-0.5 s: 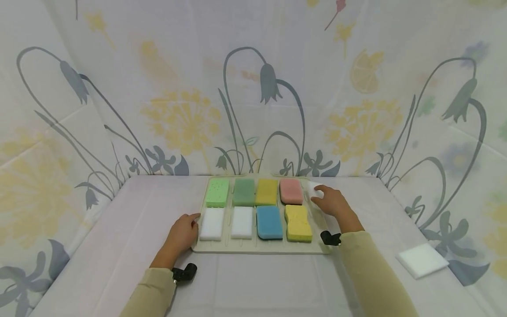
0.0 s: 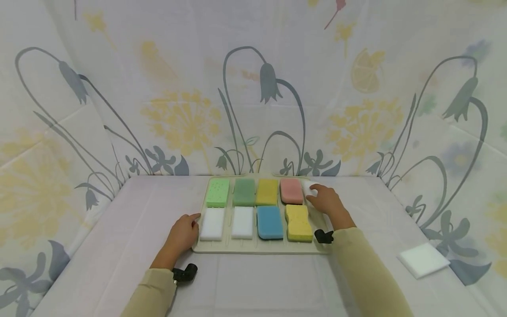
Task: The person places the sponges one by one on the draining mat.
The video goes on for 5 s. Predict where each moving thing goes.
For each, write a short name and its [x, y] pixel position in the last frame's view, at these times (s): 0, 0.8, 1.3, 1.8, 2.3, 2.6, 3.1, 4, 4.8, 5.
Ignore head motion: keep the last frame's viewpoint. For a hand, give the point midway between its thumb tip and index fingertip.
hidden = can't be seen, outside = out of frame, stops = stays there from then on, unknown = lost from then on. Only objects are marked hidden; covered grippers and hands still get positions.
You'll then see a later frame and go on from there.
right hand: [310, 191] [305, 190] [304, 190] [308, 190] [318, 193] [326, 196] [343, 204] [379, 226] [401, 243] [402, 245]

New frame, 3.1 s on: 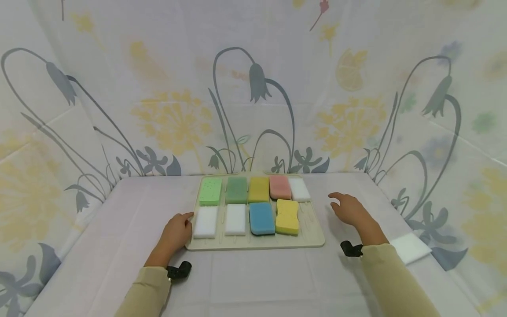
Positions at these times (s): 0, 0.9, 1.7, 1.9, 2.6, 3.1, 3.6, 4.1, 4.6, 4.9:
white rectangular sponge: [409, 248] [409, 248] hidden hidden hidden [373, 226] [353, 217] [338, 216] [325, 215] [318, 215]
right hand: [332, 199] [366, 219] [387, 234] [388, 236] [382, 233] [364, 226] [345, 222] [328, 221] [317, 220] [312, 221]

